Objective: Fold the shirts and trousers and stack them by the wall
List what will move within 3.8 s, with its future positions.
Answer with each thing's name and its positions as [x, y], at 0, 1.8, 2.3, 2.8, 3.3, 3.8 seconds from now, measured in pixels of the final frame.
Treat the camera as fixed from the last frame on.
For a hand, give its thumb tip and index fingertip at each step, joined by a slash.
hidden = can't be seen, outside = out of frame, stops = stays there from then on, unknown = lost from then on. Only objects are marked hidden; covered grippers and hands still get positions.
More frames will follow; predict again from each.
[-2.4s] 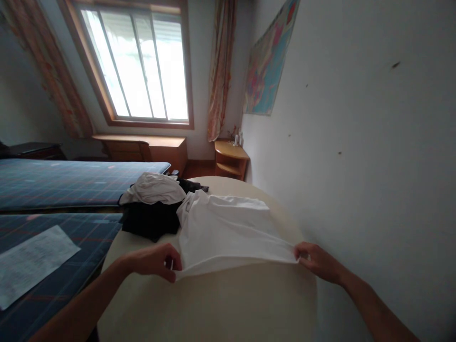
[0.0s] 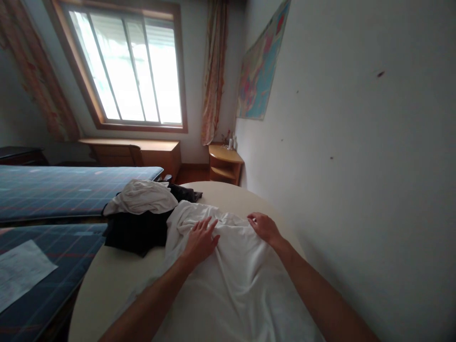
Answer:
white T-shirt: [227, 271] [229, 259] [224, 257] [214, 247] [224, 249] [221, 258]
left hand: [217, 237]/[218, 222] [201, 223]/[202, 217] [192, 211]/[194, 208] [182, 179]/[182, 177] [215, 226]/[212, 213] [205, 237]/[203, 226]
right hand: [248, 220]/[246, 220] [262, 215]/[259, 209] [253, 218]/[256, 212] [248, 203]/[249, 198] [237, 226]/[242, 214] [237, 243]/[247, 230]

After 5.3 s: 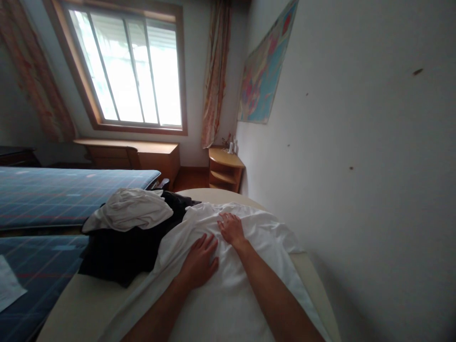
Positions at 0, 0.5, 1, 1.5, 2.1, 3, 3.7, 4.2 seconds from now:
left hand: [215, 260]/[219, 242] [207, 251]/[208, 234] [207, 249]/[203, 234] [204, 252]/[202, 236] [205, 252]/[202, 236] [205, 251]/[202, 237] [205, 251]/[202, 236] [206, 250]/[206, 237]
right hand: [219, 221]/[219, 214] [204, 216]/[205, 208] [239, 225]/[249, 216] [263, 232]/[269, 224] [271, 236]/[272, 227] [264, 232]/[265, 222] [265, 239]/[265, 233] [277, 274]/[274, 273]

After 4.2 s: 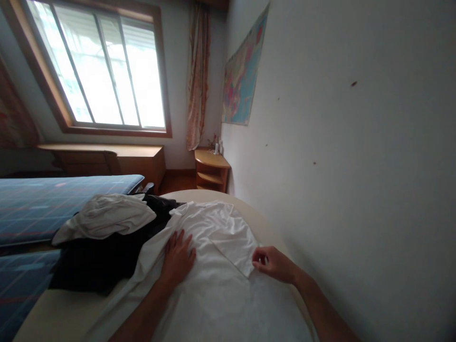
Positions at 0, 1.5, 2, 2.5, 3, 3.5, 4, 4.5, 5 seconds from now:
white T-shirt: [210, 269] [212, 262] [213, 259] [212, 260] [213, 262] [215, 268] [214, 262] [215, 263] [214, 270]
left hand: [191, 249]/[191, 236] [199, 253]/[200, 239] [199, 254]/[200, 238] [199, 253]/[200, 238] [200, 252]/[200, 237] [202, 250]/[201, 236] [193, 218]/[189, 210] [205, 224]/[204, 215] [211, 239]/[210, 227]
right hand: [256, 262]/[254, 261] [235, 212]/[232, 214] [249, 202]/[248, 202] [233, 217]/[239, 212] [228, 225]/[236, 217] [232, 232]/[240, 223] [230, 235]/[239, 224] [231, 234]/[237, 223] [247, 244]/[245, 236]

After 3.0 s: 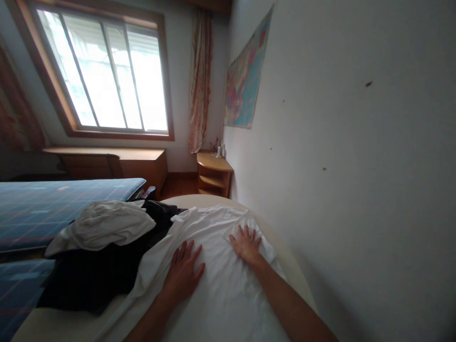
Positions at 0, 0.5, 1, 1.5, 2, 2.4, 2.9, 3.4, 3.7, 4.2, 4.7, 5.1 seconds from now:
white T-shirt: [215, 275] [218, 283] [216, 275] [217, 275] [217, 285] [217, 291] [216, 290] [215, 287] [215, 286] [215, 281] [216, 285] [217, 288]
left hand: [201, 264]/[201, 247] [203, 262]/[203, 246] [195, 225]/[191, 217] [207, 232]/[206, 222] [213, 250]/[213, 236] [234, 279]/[231, 255] [233, 279]/[232, 256] [230, 277]/[232, 258] [231, 279]/[232, 258] [213, 260]/[209, 244] [219, 263]/[221, 243] [244, 268]/[246, 251]
right hand: [231, 234]/[239, 225] [236, 242]/[243, 232] [234, 245]/[243, 232] [234, 244]/[241, 231] [252, 256]/[250, 246] [272, 252]/[275, 244] [269, 248]/[269, 238] [253, 253]/[253, 256] [246, 251]/[247, 249] [227, 250]/[230, 236] [270, 248]/[267, 239] [271, 249]/[271, 246]

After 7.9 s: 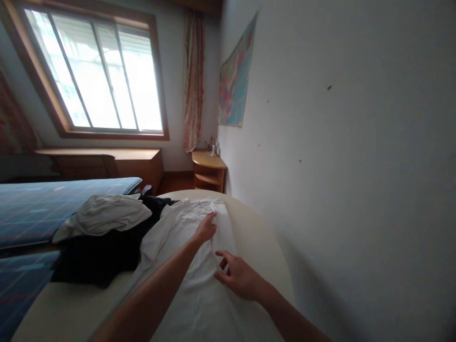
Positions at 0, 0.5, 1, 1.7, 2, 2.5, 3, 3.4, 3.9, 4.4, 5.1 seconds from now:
white T-shirt: [198, 270] [198, 267] [195, 260] [195, 259] [195, 256] [194, 255] [194, 253] [194, 252] [194, 251] [195, 257] [204, 255]
right hand: [218, 275]/[215, 257] [220, 238]/[218, 238] [212, 236]/[209, 238] [216, 219]/[212, 217] [215, 206]/[212, 203] [213, 203]/[212, 201] [216, 193]/[218, 195] [217, 201]/[216, 196] [223, 199]/[223, 195] [213, 225]/[211, 217] [221, 224]/[222, 216]

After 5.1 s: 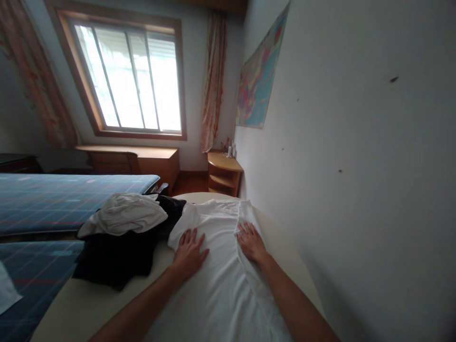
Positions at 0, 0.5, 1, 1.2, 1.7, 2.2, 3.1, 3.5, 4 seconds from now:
white T-shirt: [217, 268] [220, 261] [219, 277] [218, 287] [215, 299] stops
left hand: [206, 249]/[204, 234] [209, 233]/[208, 223] [223, 276]/[226, 256] [222, 285]/[225, 263] [222, 297]/[233, 273] [224, 306]/[241, 290] outside outside outside
right hand: [237, 234]/[238, 225] [239, 226]/[240, 220] [258, 274]/[263, 277] [271, 298]/[273, 290] outside/[260, 309] outside [265, 308]/[257, 299] [267, 290]/[262, 289] [263, 284]/[259, 282]

